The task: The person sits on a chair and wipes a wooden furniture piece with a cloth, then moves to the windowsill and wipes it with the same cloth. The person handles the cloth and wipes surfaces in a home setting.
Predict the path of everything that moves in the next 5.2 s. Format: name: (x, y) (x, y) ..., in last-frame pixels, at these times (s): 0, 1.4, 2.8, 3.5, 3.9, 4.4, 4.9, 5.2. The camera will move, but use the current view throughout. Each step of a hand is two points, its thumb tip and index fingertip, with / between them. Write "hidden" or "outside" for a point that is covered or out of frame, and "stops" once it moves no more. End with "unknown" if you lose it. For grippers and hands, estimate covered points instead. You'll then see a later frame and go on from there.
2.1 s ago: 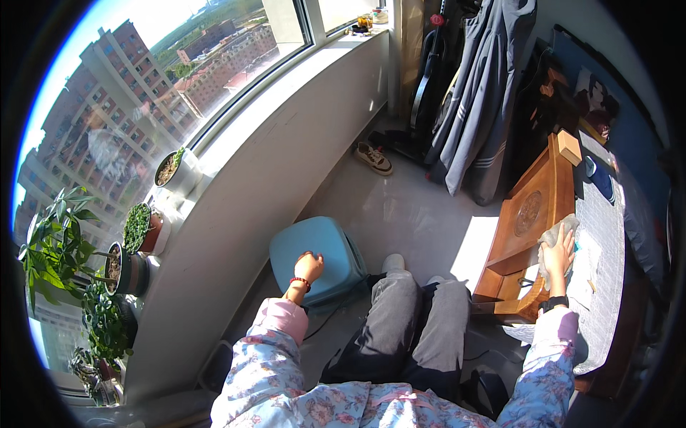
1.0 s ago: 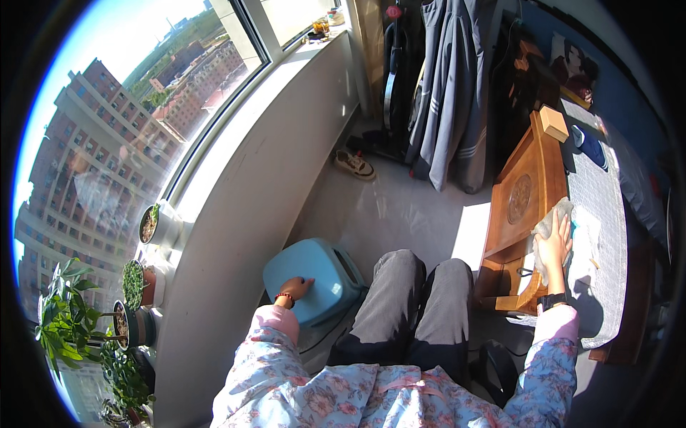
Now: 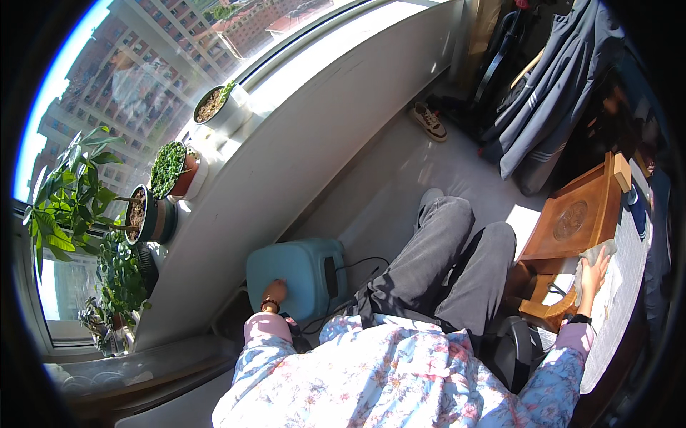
gray cleaning cloth: (593, 260) (588, 298) (553, 190) (520, 129) (471, 105) (463, 105) (469, 89) (477, 86)
light blue lidded tub: (296, 279) (291, 271) (267, 236) stops
thin red plastic strip: hidden hidden (371, 28) (371, 28) (371, 28) (387, 30) (366, 32) (358, 34)
left hand: (282, 278)/(281, 284) (306, 265)/(271, 264) (399, 71)/(435, 79) (402, 61)/(403, 61) (378, 43)/(372, 41) (387, 34)/(383, 36) (363, 30)/(356, 34) (346, 35)/(339, 40)
right hand: (586, 260)/(605, 245) (582, 290)/(606, 294) (572, 188)/(569, 192) (534, 124)/(534, 128) (486, 104)/(482, 102) (472, 107)/(468, 104) (480, 99)/(477, 83) (488, 86)/(480, 75)

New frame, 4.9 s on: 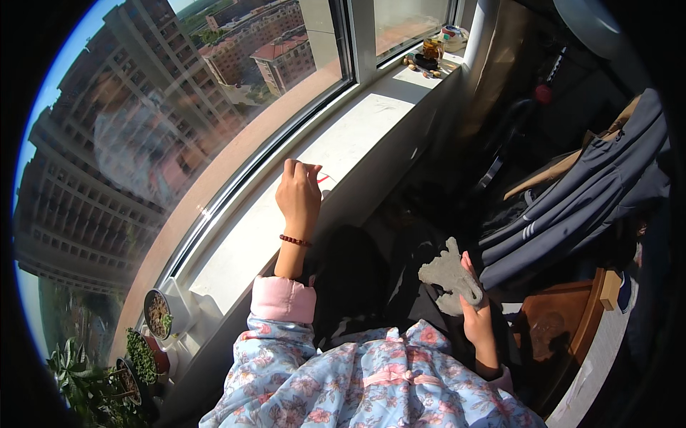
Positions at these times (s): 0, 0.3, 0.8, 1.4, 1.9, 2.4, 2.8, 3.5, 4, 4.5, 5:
gray cleaning cloth: (450, 277) (459, 286) (429, 312) (396, 291) (393, 288) (402, 293) (401, 293) (395, 135) (276, 215) (244, 250) (221, 273)
thin red plastic strip: (322, 178) (310, 184) (310, 210) (367, 252) (369, 262) (376, 283) (365, 290) hidden hidden hidden hidden
left hand: (319, 166)/(309, 173) (294, 180)/(286, 187) (297, 202)/(301, 203) (361, 257)/(367, 254) (368, 272)/(370, 264) (374, 289)/(370, 275) (371, 298)/(366, 286) (228, 308)/(230, 305) (216, 343)/(228, 345) (239, 361)/(245, 366) (269, 382)/(269, 380)
right hand: (460, 294)/(463, 265) (474, 291)/(469, 260) (428, 295)/(412, 288) (382, 276)/(374, 256) (375, 275)/(375, 267) (385, 279)/(381, 280) (374, 291)/(374, 286) (406, 132)/(399, 132) (278, 242)/(275, 199) (236, 277)/(232, 241) (214, 299)/(200, 275)

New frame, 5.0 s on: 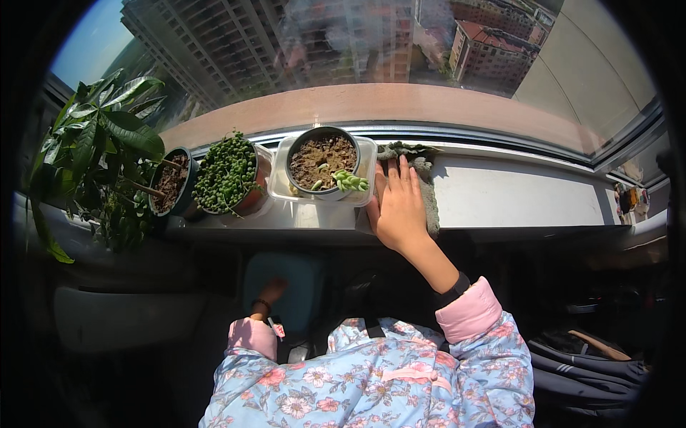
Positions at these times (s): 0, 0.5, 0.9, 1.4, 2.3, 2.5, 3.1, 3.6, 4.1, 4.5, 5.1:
gray cleaning cloth: (408, 184) (516, 186) (445, 183) (419, 184) (584, 206) (592, 208) (594, 207) (509, 193) (572, 201) (560, 202) (454, 188)
left hand: (287, 284)/(285, 280) (285, 294)/(280, 300) (294, 285)/(291, 291) (368, 283)/(380, 278) (391, 199)/(380, 203) (387, 201)/(374, 204) (368, 202)/(370, 195) (376, 202)/(379, 192) (407, 207)/(429, 219) (498, 251)/(520, 259) (520, 269)/(554, 268)
right hand: (373, 196)/(383, 163) (505, 182)/(515, 171) (427, 189)/(434, 167) (397, 193)/(402, 163) (574, 201)/(583, 190) (584, 203)/(592, 195) (582, 199)/(593, 192) (486, 204)/(495, 176) (569, 190)/(580, 182) (549, 195)/(565, 183) (418, 209)/(426, 176)

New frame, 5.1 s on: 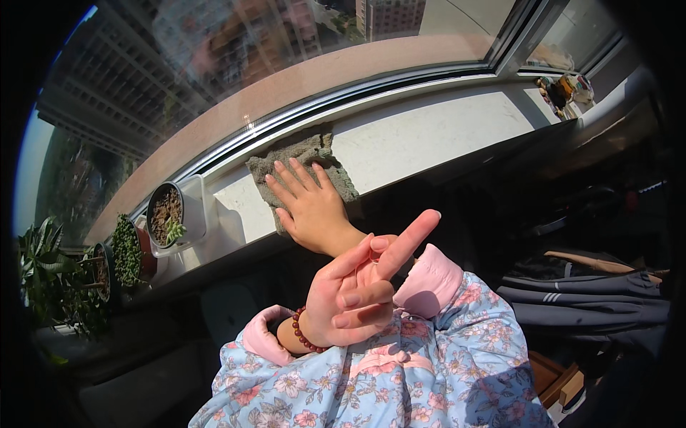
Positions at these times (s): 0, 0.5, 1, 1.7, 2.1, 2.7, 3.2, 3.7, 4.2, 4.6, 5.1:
gray cleaning cloth: (301, 174) (313, 178) (313, 178) (313, 178) (313, 178) (308, 173) (437, 133) (449, 124) (289, 185) (297, 182) (468, 116)
left hand: (374, 245)/(419, 231) (386, 252)/(437, 239) (390, 251)/(411, 256) (389, 251)/(397, 264) (383, 250)/(395, 262) (267, 261)/(285, 278) (209, 271)/(205, 256) (189, 281)/(187, 280) (192, 281)/(179, 271) (226, 271)/(219, 283) (248, 217)/(245, 208)
right hand: (277, 211)/(272, 175) (452, 186)/(407, 190) (483, 261)/(474, 231) (485, 244)/(474, 248) (481, 234)/(460, 247) (263, 198)/(261, 167) (418, 132)/(429, 105) (423, 138)/(432, 111) (250, 211)/(238, 185) (272, 214)/(253, 195) (451, 123)/(446, 103)

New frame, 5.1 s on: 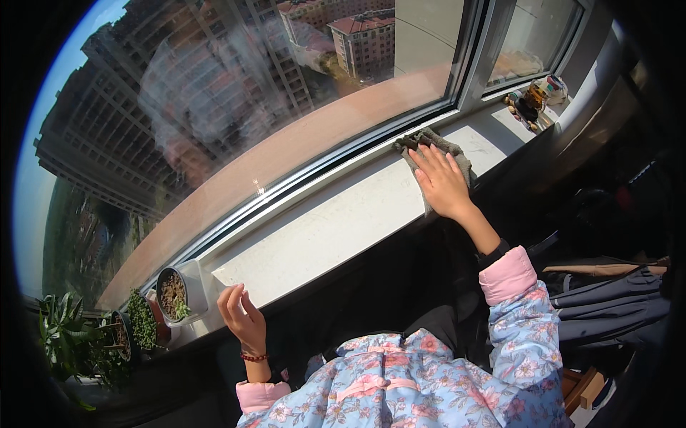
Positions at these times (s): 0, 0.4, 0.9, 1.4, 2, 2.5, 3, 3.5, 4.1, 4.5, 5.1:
gray cleaning cloth: (434, 163) (497, 143) (497, 142) (396, 185) (381, 186) (489, 145) (487, 140) (388, 190) (327, 219) (454, 146) (502, 130)
left hand: (243, 291)/(239, 285) (252, 281)/(248, 284) (246, 284)/(245, 280) (254, 278)/(253, 272) (253, 277)/(252, 274) (250, 286)/(250, 296) (240, 284)/(239, 276) (252, 280)/(248, 276) stops
right hand: (419, 172)/(413, 151) (484, 131)/(487, 116) (480, 133)/(485, 118) (366, 215)/(357, 191) (355, 208)/(343, 182) (467, 130)/(477, 117) (463, 134)/(473, 121) (351, 214)/(345, 186) (305, 244)/(290, 225) (444, 151)/(439, 136) (482, 122)/(488, 116)

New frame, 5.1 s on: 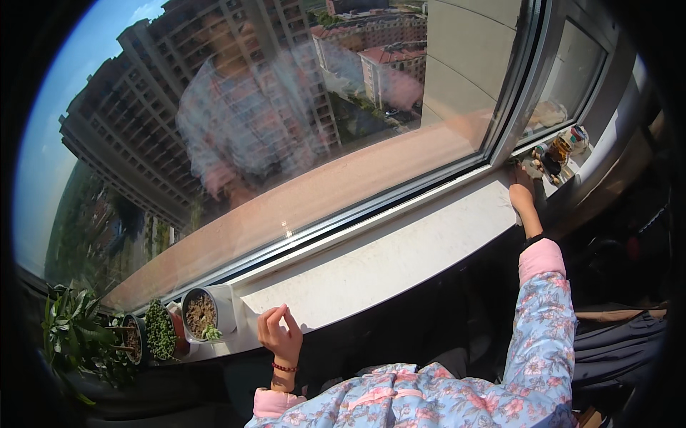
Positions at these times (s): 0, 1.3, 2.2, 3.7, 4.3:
gray cleaning cloth: (526, 182) (330, 272) (522, 179) (382, 250) (512, 181)
right hand: (508, 173)/(514, 167) (302, 294)/(288, 280) (509, 173)/(518, 164) (362, 271)/(344, 257) (502, 182)/(506, 168)

